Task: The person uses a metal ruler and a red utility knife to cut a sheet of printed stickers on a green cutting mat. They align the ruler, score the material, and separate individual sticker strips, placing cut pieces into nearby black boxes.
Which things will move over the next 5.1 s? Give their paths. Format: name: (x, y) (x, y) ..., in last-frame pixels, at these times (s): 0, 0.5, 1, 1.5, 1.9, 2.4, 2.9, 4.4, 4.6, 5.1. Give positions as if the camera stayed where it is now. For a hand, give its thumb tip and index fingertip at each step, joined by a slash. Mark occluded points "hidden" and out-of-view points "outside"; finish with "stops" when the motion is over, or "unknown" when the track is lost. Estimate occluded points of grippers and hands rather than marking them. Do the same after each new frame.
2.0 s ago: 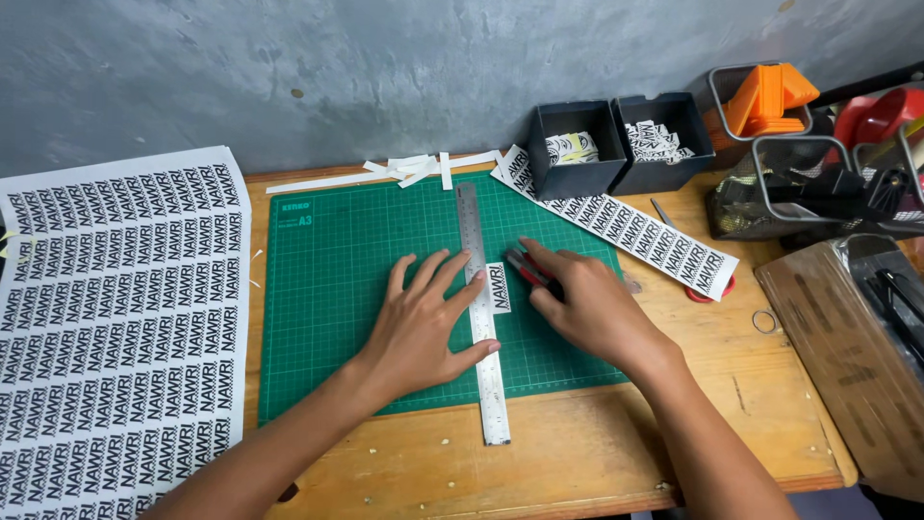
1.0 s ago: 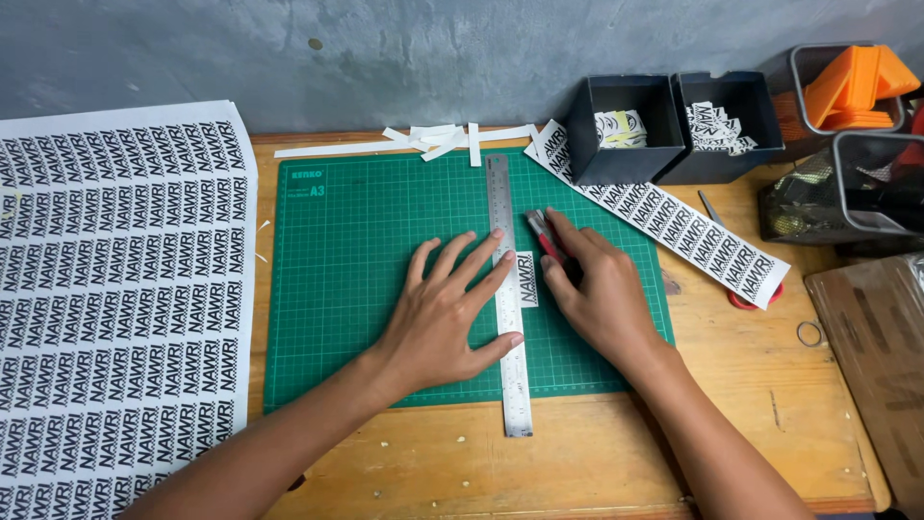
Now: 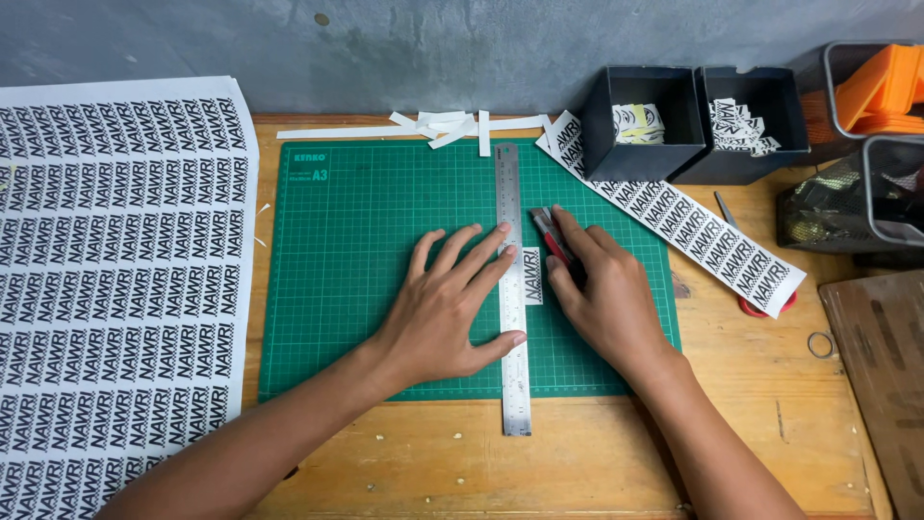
red utility knife: (554, 243) (554, 242) (554, 243) (554, 244) (554, 243) (585, 228) (548, 276) (556, 353) (562, 350) (554, 314)
left hand: (523, 336)/(514, 255) (523, 339)/(513, 261) (523, 337)/(513, 260) (521, 338)/(513, 260) (521, 337)/(514, 259) (523, 339)/(513, 260) (523, 344)/(511, 268) (525, 342)/(513, 275) (525, 343)/(521, 267) (523, 342)/(515, 273)
right hand: (555, 260)/(557, 209) (554, 260)/(556, 209) (555, 261)/(556, 210) (554, 260)/(555, 210) (555, 260)/(556, 209) (564, 263)/(588, 198) (549, 306)/(551, 246) (556, 388)/(558, 324) (562, 381)/(569, 321) (550, 355)/(533, 289)

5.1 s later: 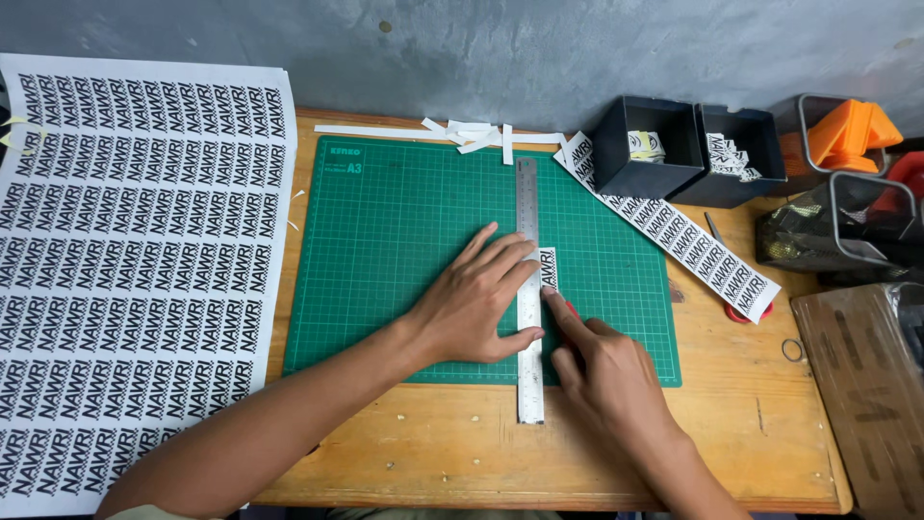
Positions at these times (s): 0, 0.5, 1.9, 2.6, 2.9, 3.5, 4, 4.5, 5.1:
metal ruler: (528, 289) (528, 289) (534, 291) (534, 291) (536, 293) (502, 309) (505, 310) stops
red utility knife: (567, 312) (587, 313) (700, 230) (723, 222) (603, 287) (565, 254) (590, 248) (569, 267) (572, 267)
single NAWRI sticker: (549, 270) (558, 270) (703, 164) (718, 148) stops
small white paper offcut: hidden hidden hidden hidden hidden (523, 248) (510, 169) (510, 169) (528, 159)
left hand: (542, 333)/(539, 269) (544, 334)/(537, 272) (595, 305)/(640, 223) (678, 240)/(736, 157) (563, 278)/(581, 212) (500, 305)/(501, 248) (499, 307)/(512, 211) (504, 310)/(531, 233) (554, 196)/(574, 170)
right hand: (562, 349)/(548, 288) (585, 350)/(568, 286) (698, 257)/(704, 192) (717, 250)/(742, 184) (612, 317)/(601, 255) (574, 281)/(561, 246) (593, 274)/(595, 233) (576, 291)/(573, 254) (580, 292)/(578, 256)

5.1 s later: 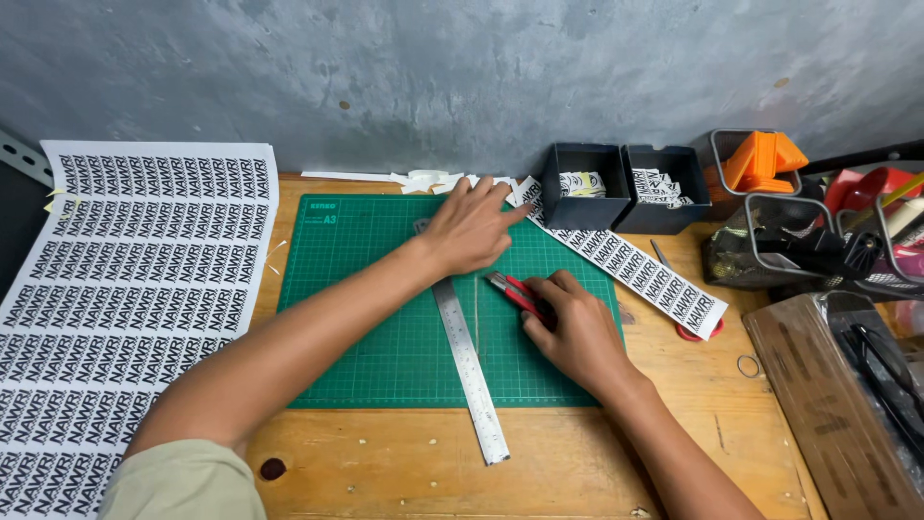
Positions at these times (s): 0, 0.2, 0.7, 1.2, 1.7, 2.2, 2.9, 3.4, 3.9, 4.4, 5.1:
metal ruler: (458, 338) (458, 338) (458, 338) (458, 338) (458, 338) (456, 339) (454, 335) (454, 339) (451, 342) (451, 349) (454, 359)
red utility knife: (520, 296) (519, 296) (568, 286) (536, 307) (522, 324) (520, 317) (514, 314) (513, 314) (514, 315) (512, 313) (483, 338)
long strip of NAWRI stickers: (615, 256) (615, 256) (615, 256) (562, 283) (527, 294) stops
left hand: (503, 233)/(521, 211) (481, 213)/(479, 190) (466, 291)/(466, 243) (516, 242)/(553, 215) (433, 268)/(451, 225) (436, 284)/(430, 227) (431, 288)/(440, 234) (435, 289)/(440, 231) (433, 286)/(416, 224) (424, 298)/(417, 219) (431, 329)/(432, 238)
right hand: (527, 319)/(525, 285) (528, 319)/(525, 287) (566, 302)/(576, 259) (542, 330)/(535, 282) (529, 344)/(516, 302) (521, 335)/(516, 292) (517, 330)/(512, 289) (511, 330)/(509, 289) (513, 331)/(507, 290) (513, 330)/(507, 290) (499, 340)/(480, 323)

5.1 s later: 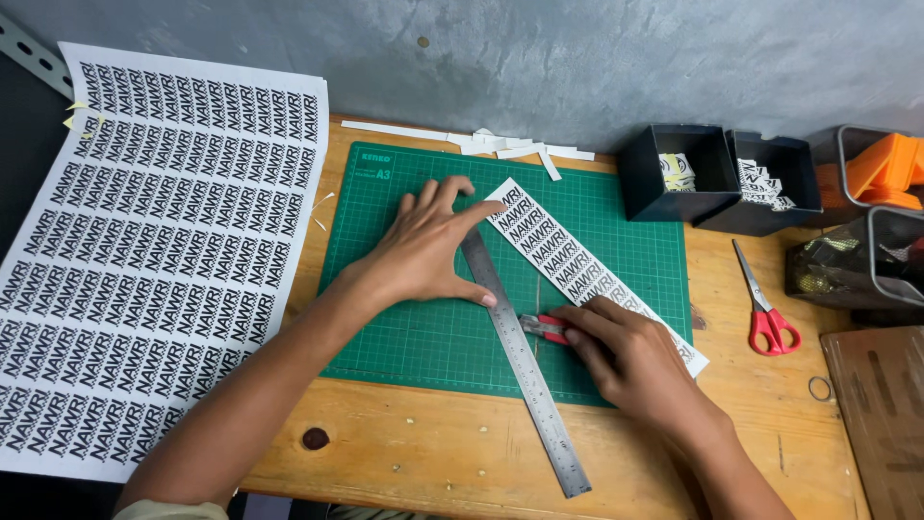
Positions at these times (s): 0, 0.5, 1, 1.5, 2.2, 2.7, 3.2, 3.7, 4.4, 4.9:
metal ruler: (515, 347) (531, 317) (632, 300) (606, 324) (581, 323) (568, 336) (567, 331) (570, 330) (569, 330) (578, 331)
red utility knife: (553, 329) (571, 348) (670, 289) (630, 301) (601, 307) (588, 318) (615, 300) (608, 289) stops
long strip of NAWRI stickers: (589, 276) (588, 286) (578, 284) (512, 270) (477, 280) (468, 274) (471, 275) (473, 281) stops
left hand: (490, 310)/(502, 210) (510, 302)/(484, 268) (518, 276)/(557, 240) (538, 319)/(540, 279) (500, 302)/(525, 297) (513, 300)/(526, 289) (547, 320)/(553, 287) (577, 356)/(574, 288) (581, 358)/(579, 292) (587, 365)/(592, 290)
right hand: (573, 335)/(550, 313) (539, 366)/(538, 317) (638, 302)/(640, 297) (605, 315)/(604, 310) (581, 325)/(587, 281) (582, 341)/(581, 293) (613, 319)/(613, 280) (604, 313)/(609, 276) stops

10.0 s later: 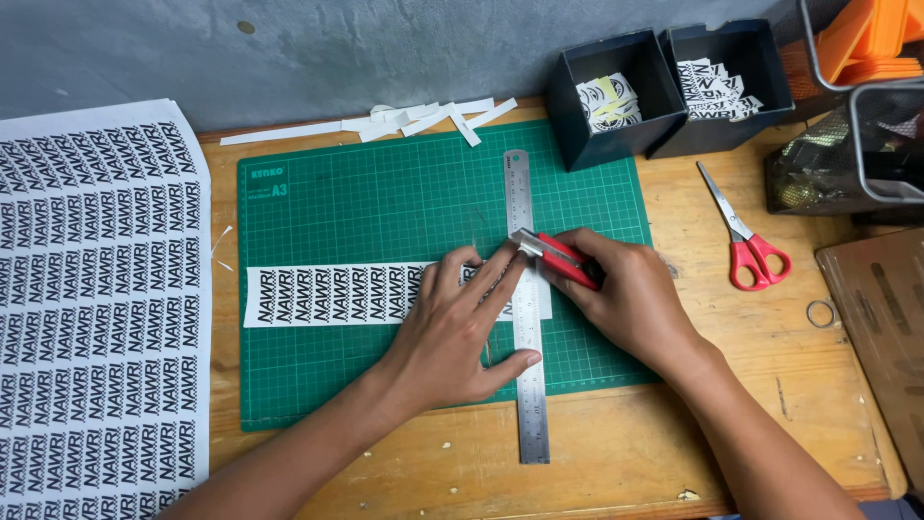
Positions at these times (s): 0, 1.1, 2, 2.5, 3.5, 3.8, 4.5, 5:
red utility knife: (557, 257) (582, 236) (586, 255) (551, 283) (546, 294) (547, 318) (555, 295) (543, 289)
left hand: (534, 355)/(523, 260) (533, 355)/(520, 270) (530, 356)/(521, 281) (533, 358)/(520, 285) (533, 354)/(517, 287) (533, 351)/(523, 279) (534, 354)/(523, 282) (532, 353)/(519, 288)
right hand: (558, 282)/(551, 247) (579, 259)/(579, 223) (588, 296)/(589, 242) (561, 331)/(560, 267) (558, 351)/(557, 277) (559, 366)/(559, 291) (571, 344)/(563, 271) (553, 341)/(553, 270)

